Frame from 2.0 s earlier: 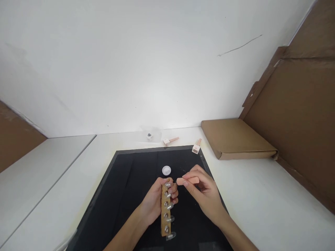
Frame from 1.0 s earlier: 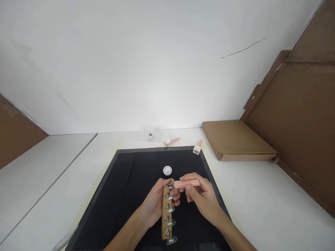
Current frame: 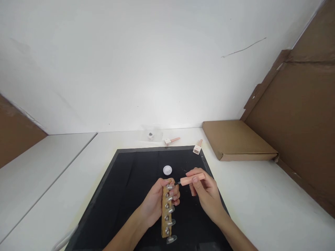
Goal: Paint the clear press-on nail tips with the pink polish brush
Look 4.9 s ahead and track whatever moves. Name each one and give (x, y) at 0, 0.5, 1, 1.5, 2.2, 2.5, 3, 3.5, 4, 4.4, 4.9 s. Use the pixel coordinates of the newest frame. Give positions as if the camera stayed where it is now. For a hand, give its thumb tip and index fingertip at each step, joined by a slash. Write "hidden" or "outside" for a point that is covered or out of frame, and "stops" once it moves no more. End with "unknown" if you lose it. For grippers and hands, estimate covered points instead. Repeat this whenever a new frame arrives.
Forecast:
right hand: (192, 176)/(186, 179) (187, 182)/(181, 181) (191, 175)/(187, 180) (192, 175)/(187, 180) (187, 182)/(183, 183) (188, 177)/(183, 183) (189, 178)/(185, 183) (189, 176)/(187, 186) (187, 180)/(181, 184) (187, 175)/(183, 179) (187, 182)/(179, 179)

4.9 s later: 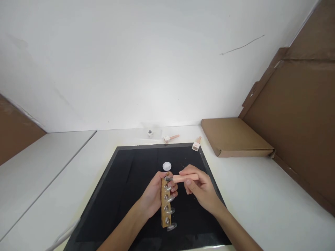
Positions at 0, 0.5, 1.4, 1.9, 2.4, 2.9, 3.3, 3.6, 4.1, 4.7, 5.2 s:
right hand: (185, 179)/(178, 176) (183, 176)/(179, 177) (182, 179)/(178, 179) (187, 172)/(183, 175) (185, 170)/(181, 175) (188, 170)/(182, 172) (187, 171)/(181, 176) (189, 170)/(183, 174) (187, 171)/(181, 176) (186, 169)/(183, 175) (187, 168)/(185, 175)

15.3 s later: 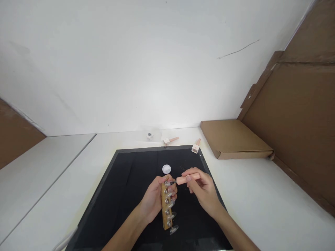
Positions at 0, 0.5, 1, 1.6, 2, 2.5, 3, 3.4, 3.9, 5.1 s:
right hand: (186, 174)/(182, 179) (184, 181)/(178, 182) (186, 179)/(180, 181) (186, 175)/(182, 179) (186, 180)/(181, 182) (185, 178)/(179, 180) (186, 172)/(182, 177) (188, 172)/(183, 176) (189, 173)/(183, 178) (184, 177)/(179, 179)

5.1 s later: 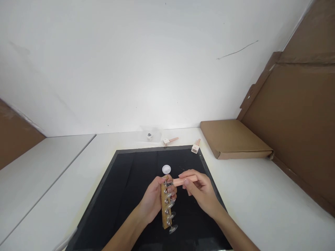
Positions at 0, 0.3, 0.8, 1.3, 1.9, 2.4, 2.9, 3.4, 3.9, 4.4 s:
right hand: (184, 178)/(178, 180) (185, 173)/(182, 177) (184, 179)/(179, 180) (183, 174)/(181, 178) (187, 175)/(180, 177) (184, 174)/(179, 178) (186, 169)/(183, 176) (182, 184)/(175, 181) (185, 178)/(179, 179) (181, 184)/(175, 183)

